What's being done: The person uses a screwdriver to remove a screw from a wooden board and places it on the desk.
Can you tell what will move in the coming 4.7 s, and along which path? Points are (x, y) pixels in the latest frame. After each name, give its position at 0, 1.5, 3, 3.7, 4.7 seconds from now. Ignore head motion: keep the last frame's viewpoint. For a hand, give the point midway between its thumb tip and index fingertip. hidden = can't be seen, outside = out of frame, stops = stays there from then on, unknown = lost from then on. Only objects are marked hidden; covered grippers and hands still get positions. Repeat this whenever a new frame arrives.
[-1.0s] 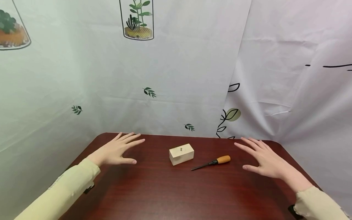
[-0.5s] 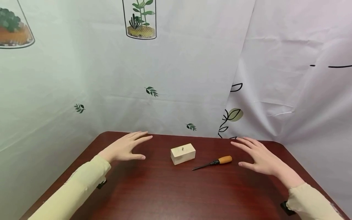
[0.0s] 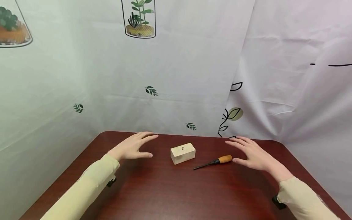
small wooden block: (183, 153) (183, 153) (184, 156) (185, 157) (187, 162)
orange-handled screwdriver: (216, 161) (216, 162) (220, 158) (218, 155) (213, 148)
small metal screw: (183, 148) (183, 148) (183, 150) (184, 152) (187, 157)
left hand: (152, 147) (175, 152) (175, 156) (176, 158) (179, 163)
right hand: (229, 153) (220, 164) (229, 159) (224, 150) (217, 135)

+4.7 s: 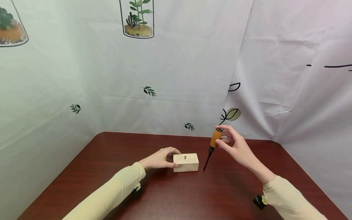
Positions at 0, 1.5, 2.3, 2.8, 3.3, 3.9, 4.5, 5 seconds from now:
small wooden block: (186, 163) (190, 170) (189, 175) (189, 175) (189, 178) stops
orange-handled screwdriver: (212, 149) (199, 142) (199, 145) (199, 147) (198, 148) (196, 150) (198, 149) (199, 149)
small metal screw: (185, 157) (189, 164) (189, 169) (189, 169) (189, 171) stops
left hand: (177, 163) (180, 170) (179, 174) (180, 175) (180, 178) stops
right hand: (215, 135) (203, 129) (203, 132) (203, 134) (199, 134) (197, 135) (201, 134) (200, 135)

